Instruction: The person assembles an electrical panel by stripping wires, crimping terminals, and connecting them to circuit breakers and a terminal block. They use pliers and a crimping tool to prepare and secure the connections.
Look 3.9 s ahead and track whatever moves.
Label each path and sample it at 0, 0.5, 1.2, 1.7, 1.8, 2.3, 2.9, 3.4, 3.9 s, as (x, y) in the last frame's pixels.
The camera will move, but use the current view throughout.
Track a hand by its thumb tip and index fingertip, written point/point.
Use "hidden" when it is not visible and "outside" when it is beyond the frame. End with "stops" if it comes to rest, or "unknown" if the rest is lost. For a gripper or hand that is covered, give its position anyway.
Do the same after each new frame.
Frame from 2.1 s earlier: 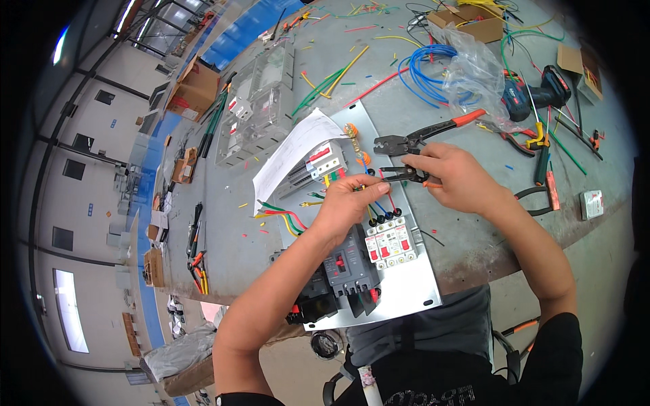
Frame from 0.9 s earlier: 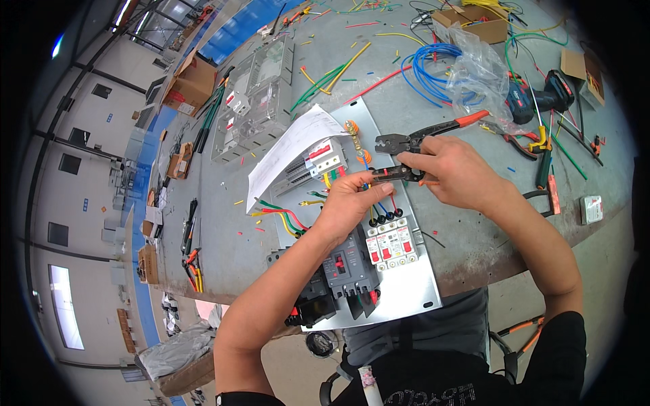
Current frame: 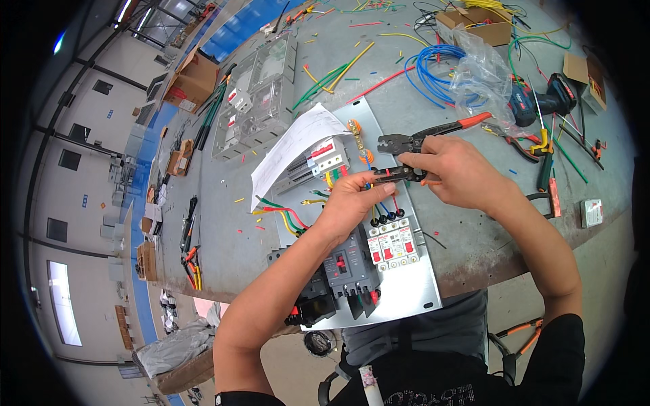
wire stripper with orange handles: (408, 174) (408, 174) (479, 55) (453, 150) stops
short red wire: (394, 198) (394, 198) (394, 197) (391, 197) (392, 188) (395, 184) (396, 199) (402, 200) (406, 205)
left hand: (393, 185)/(396, 183) (392, 185)/(396, 183) (392, 184)/(395, 184) (386, 179)/(381, 179) (388, 174)/(384, 173) (388, 155)/(385, 158) (387, 168)/(386, 167) (380, 212)/(389, 211) (387, 213)/(396, 210)
right hand: (428, 183)/(408, 161) (429, 182)/(409, 162) (455, 86)/(450, 73) (417, 198)/(415, 179) (405, 208)/(402, 196) (399, 200)/(404, 190) (394, 195)/(403, 185) (395, 193)/(403, 187) (398, 194)/(398, 189)

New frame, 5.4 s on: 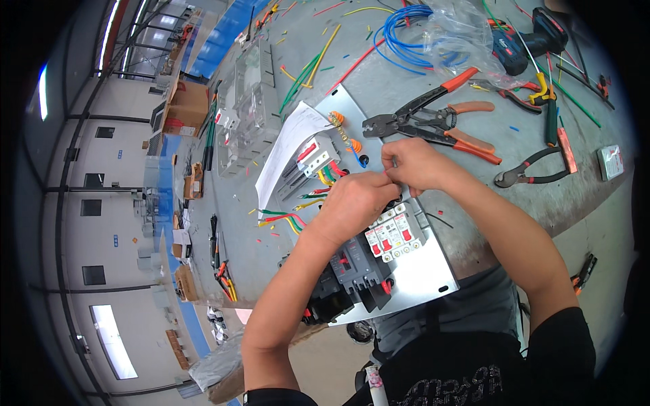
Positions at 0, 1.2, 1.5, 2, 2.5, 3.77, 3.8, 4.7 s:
short blue wire: hidden (373, 173) (384, 193) (386, 190) (387, 191) (380, 185) stops
left hand: (386, 199)/(394, 194) (360, 146)/(350, 145) (369, 183)/(366, 179) (373, 204)/(377, 202) (375, 202)/(376, 197) (389, 200)/(383, 206) (389, 201)/(383, 206) (386, 187)/(386, 197)

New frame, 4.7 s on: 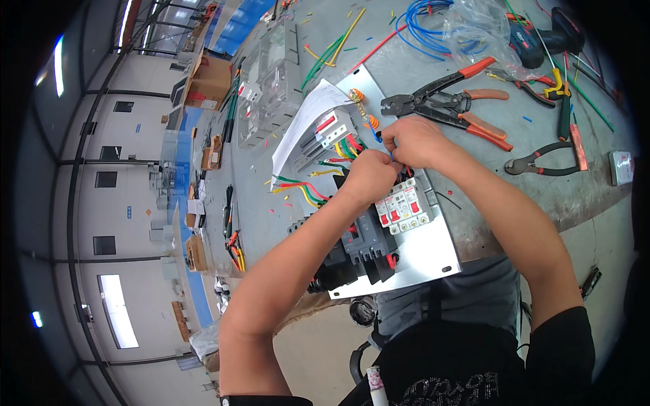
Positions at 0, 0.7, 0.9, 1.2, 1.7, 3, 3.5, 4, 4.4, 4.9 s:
left hand: (400, 165)/(400, 175) (402, 169)/(395, 177) (401, 168)/(394, 175) (403, 166)/(396, 174) (405, 171)/(399, 182) (367, 141)/(362, 135) (369, 139)/(368, 129) (376, 159)/(379, 161) (374, 159)/(373, 149) (376, 165)/(376, 176)
right hand: (402, 156)/(397, 151) (404, 156)/(401, 150) (403, 157)/(400, 149) (402, 156)/(401, 148) (403, 159)/(402, 150) (396, 170)/(397, 161) (398, 158)/(399, 151) (395, 153)/(390, 147) (390, 152)/(385, 149) (390, 158)/(387, 151)

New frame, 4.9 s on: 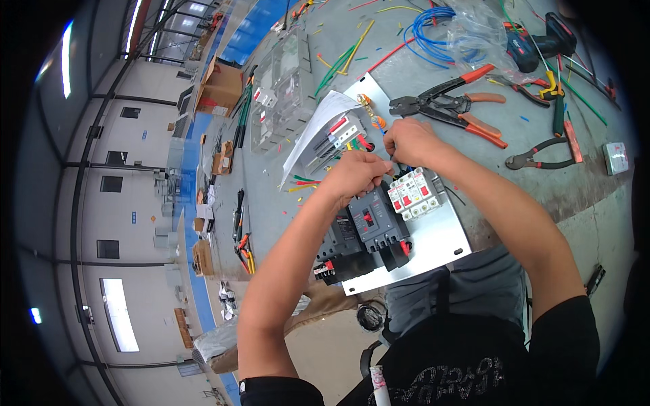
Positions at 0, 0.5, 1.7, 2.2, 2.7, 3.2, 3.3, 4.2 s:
short green wire: (396, 165) (402, 165) (401, 150) (402, 144) (398, 149) (400, 156) (401, 157) (404, 171)
left hand: (388, 164)/(388, 175) (406, 170)/(398, 176) (402, 161)/(397, 168) (398, 161)/(399, 165) (405, 167)/(397, 174) (374, 149)/(366, 147) (375, 146)/(367, 145) (391, 175)/(392, 174)
right hand: (400, 159)/(397, 152) (405, 155)/(400, 153) (404, 151)/(399, 146) (403, 149)/(400, 144) (403, 154)/(400, 146) (400, 173)/(395, 158) (399, 172)/(397, 160) (399, 157)/(397, 153)

